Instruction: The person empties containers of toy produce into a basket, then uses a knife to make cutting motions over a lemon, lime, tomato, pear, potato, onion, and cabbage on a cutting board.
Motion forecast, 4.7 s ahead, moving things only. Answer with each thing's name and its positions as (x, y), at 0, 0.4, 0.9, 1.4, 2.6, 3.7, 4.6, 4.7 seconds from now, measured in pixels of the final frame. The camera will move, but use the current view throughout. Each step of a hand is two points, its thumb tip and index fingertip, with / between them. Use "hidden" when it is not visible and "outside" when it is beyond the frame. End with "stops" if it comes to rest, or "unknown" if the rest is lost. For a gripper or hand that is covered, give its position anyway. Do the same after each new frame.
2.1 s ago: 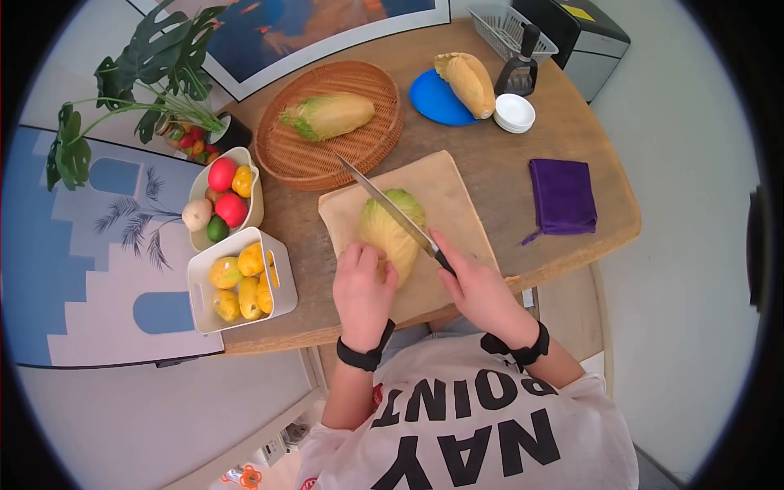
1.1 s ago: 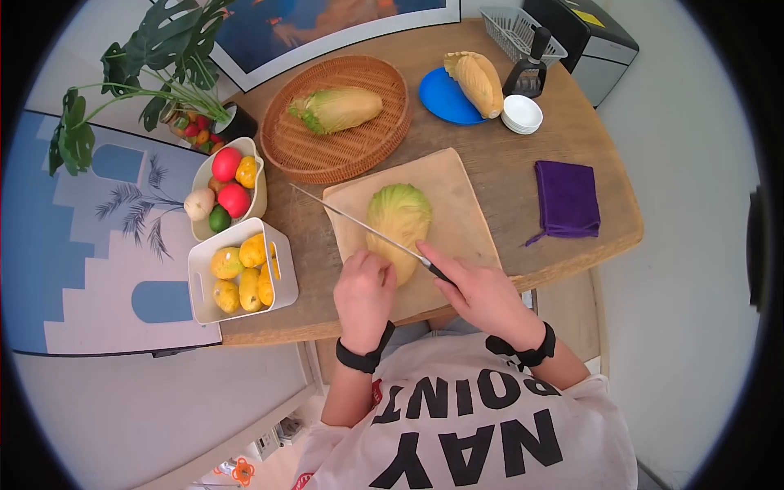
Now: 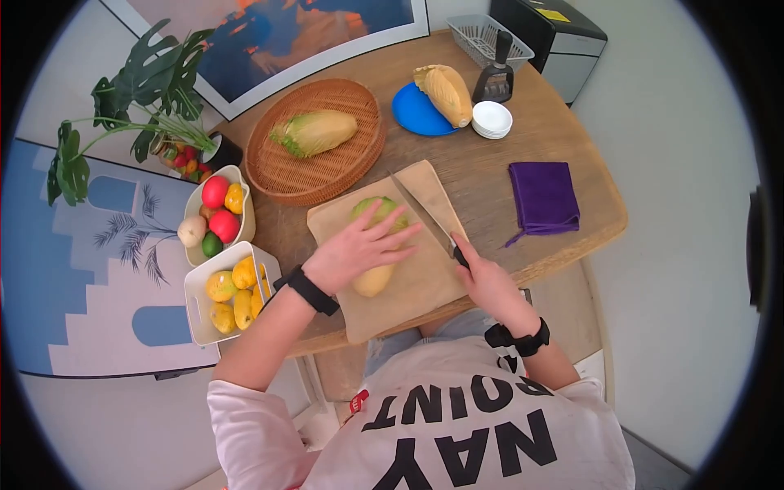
kitchen knife with black handle: (432, 224) (434, 223) (418, 219) (417, 197) (406, 208) (384, 211) (360, 221) (362, 225)
green-tipped toy napa cabbage: (376, 245) (360, 240) (374, 240) (374, 240) (383, 237) (381, 232) stops
left hand: (371, 250)/(419, 244) (360, 269)/(356, 223) (388, 260)/(382, 232) (387, 258)/(381, 237) (395, 262)/(379, 216) (380, 241)/(375, 239) (369, 262)/(368, 258) (368, 261)/(366, 259)
right hand: (459, 270)/(458, 234) (460, 272)/(459, 236) (451, 267)/(449, 226) (440, 258)/(445, 214) (442, 256)/(436, 217) (426, 260)/(438, 250) (415, 272)/(431, 264) (415, 271)/(431, 263)

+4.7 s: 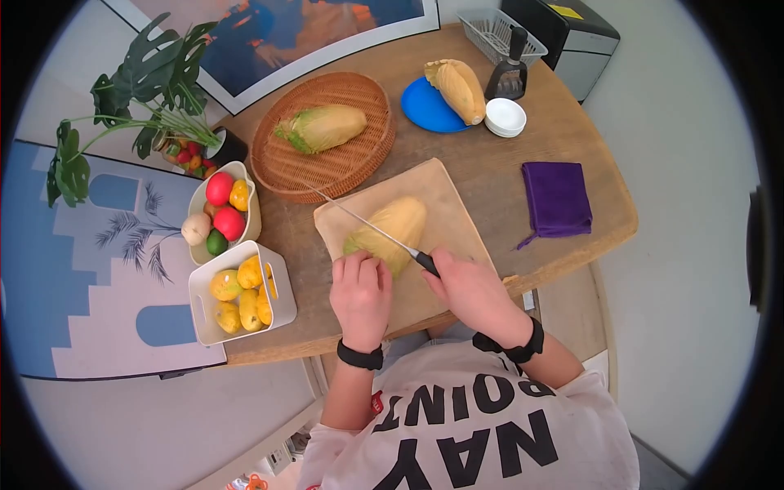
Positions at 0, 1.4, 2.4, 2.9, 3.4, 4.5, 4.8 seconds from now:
kitchen knife with black handle: (372, 227) (430, 203) (417, 203) (420, 214) (416, 201) (408, 220) (399, 224)
green-tipped toy napa cabbage: (386, 236) (390, 246) (386, 246) (391, 251) (394, 253) (393, 247) (386, 246)
left hand: (378, 264)/(376, 262) (408, 276)/(405, 249) (400, 275)/(384, 236) (401, 293)/(394, 246) (404, 276)/(393, 255) (402, 281)/(381, 242) (396, 282)/(383, 265)
right hand: (427, 275)/(443, 267) (455, 252)/(466, 242) (454, 257)/(457, 229) (456, 256)/(452, 224) (454, 255)/(453, 221) (446, 263)/(444, 221) (442, 270)/(440, 230)

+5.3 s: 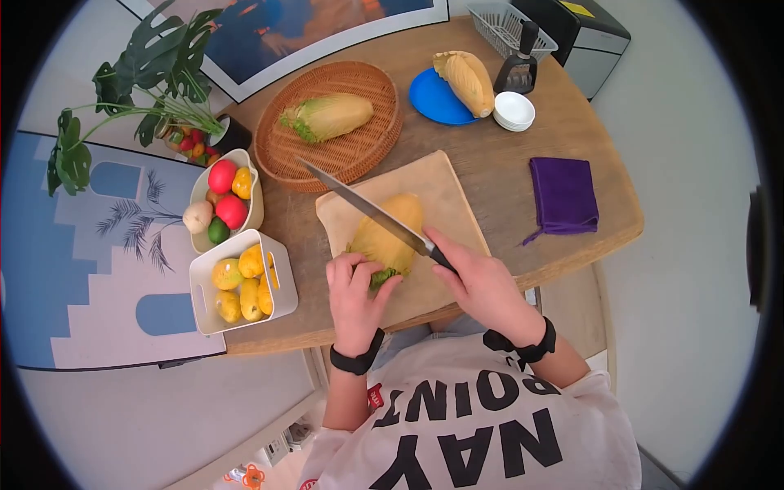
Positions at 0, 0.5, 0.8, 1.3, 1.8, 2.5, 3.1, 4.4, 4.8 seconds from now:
kitchen knife with black handle: (383, 219) (373, 238) (372, 243) (380, 236) (380, 235) (374, 237) (405, 221) (435, 222) (436, 224)
green-tipped toy napa cabbage: (387, 238) (385, 235) (384, 235) (383, 233) (384, 234) (382, 234) (378, 236) (338, 145) (317, 148)
left hand: (394, 281)/(377, 269) (389, 278)/(369, 271) (387, 277)/(367, 272) (387, 273)/(368, 269) (386, 276)/(369, 273) (385, 276)/(365, 275) (390, 278)/(364, 264) (336, 143)/(353, 108) (461, 82)/(492, 73)
right hand: (436, 272)/(429, 229) (429, 281)/(420, 242) (429, 284)/(418, 246) (438, 278)/(429, 245) (442, 280)/(428, 242) (438, 282)/(426, 246) (450, 263)/(445, 230) (466, 265)/(465, 244) (471, 273)/(464, 242)

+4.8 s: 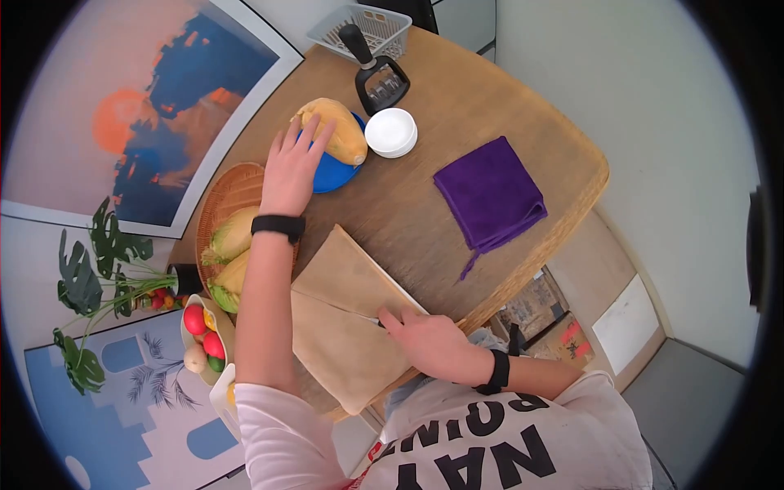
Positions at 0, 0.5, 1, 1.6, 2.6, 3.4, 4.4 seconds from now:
kitchen knife with black handle: (353, 312) (354, 313) (358, 318) (349, 318) (328, 314) (333, 317) (349, 307)
pale yellow toy napa cabbage: (334, 130) (326, 131) (288, 310) (332, 333) (328, 346) (329, 341) (321, 326)
left hand: (308, 153)/(331, 121) (317, 151)/(339, 117) (307, 339)/(250, 321) (346, 377)/(296, 363) (333, 371)/(291, 357) (322, 351)/(307, 347) (321, 345)/(290, 317)
right hand: (409, 340)/(389, 315) (409, 339)/(387, 313) (397, 339)/(385, 318) (386, 338)/(384, 319) (386, 346)/(366, 316) (380, 346)/(366, 312) (394, 340)/(382, 306)

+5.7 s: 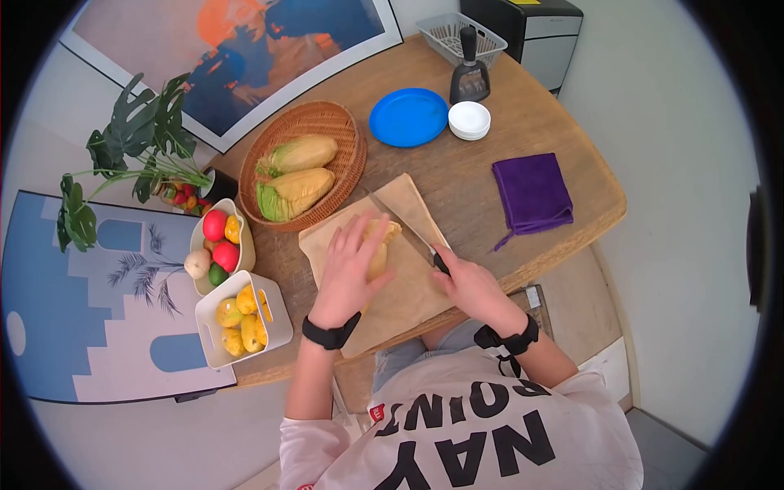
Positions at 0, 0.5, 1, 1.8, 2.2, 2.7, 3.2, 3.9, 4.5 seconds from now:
kitchen knife with black handle: (412, 234) (412, 206) (374, 233) (367, 244) (346, 252) (337, 268) (324, 280) (385, 215) (407, 222)
pale yellow toy napa cabbage: (365, 249) (358, 253) (358, 261) (355, 257) (353, 261) (354, 260) (354, 261) (356, 263) (344, 245)
left hand: (387, 271)/(384, 217) (364, 290)/(343, 249) (364, 280)/(353, 270) (355, 285)/(349, 278) (345, 292)/(341, 290) (336, 293)/(331, 292) (322, 304)/(319, 303) (344, 277)/(326, 255) (335, 213)/(301, 213)
right hand: (437, 275)/(438, 244) (440, 264)/(442, 224) (418, 286)/(409, 246) (420, 282)/(412, 255) (403, 291)/(391, 262) (395, 304)/(379, 273) (386, 312)/(366, 280) (425, 268)/(426, 238) (443, 268)/(446, 244)

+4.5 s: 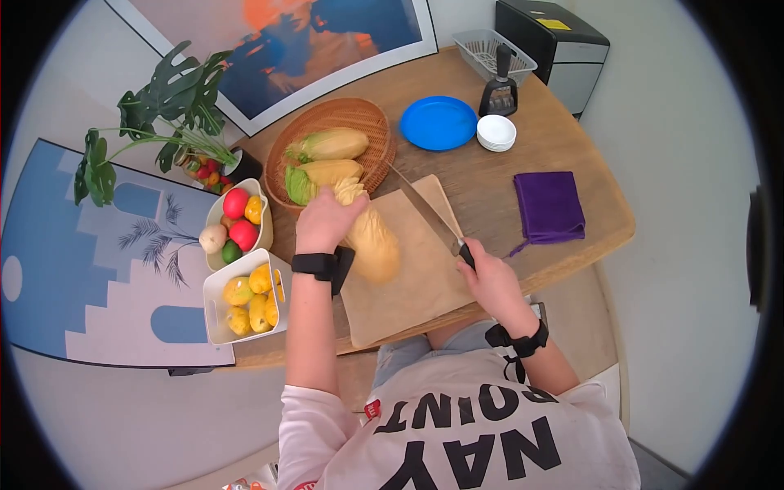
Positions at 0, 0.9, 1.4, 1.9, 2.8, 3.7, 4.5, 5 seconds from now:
kitchen knife with black handle: (432, 218) (428, 234) (418, 215) (411, 230) (391, 229) (382, 233) (393, 211) (378, 232)
pale yellow toy napa cabbage: (368, 235) (374, 240) (379, 259) (377, 261) (376, 262) (378, 261) (389, 248) (388, 248)
left hand: (364, 201)/(330, 198) (377, 262)/(372, 222) (389, 273)/(378, 246) (390, 274)/(377, 247) (387, 273)/(372, 249) (378, 287)/(359, 248) (386, 271)/(373, 253) (380, 272)/(375, 265)
right hand: (462, 265)/(467, 243) (456, 272)/(462, 257) (453, 267)/(449, 222) (445, 273)/(437, 234) (429, 274)/(420, 233) (427, 278)/(413, 239) (436, 262)/(427, 218) (427, 277)/(411, 235)

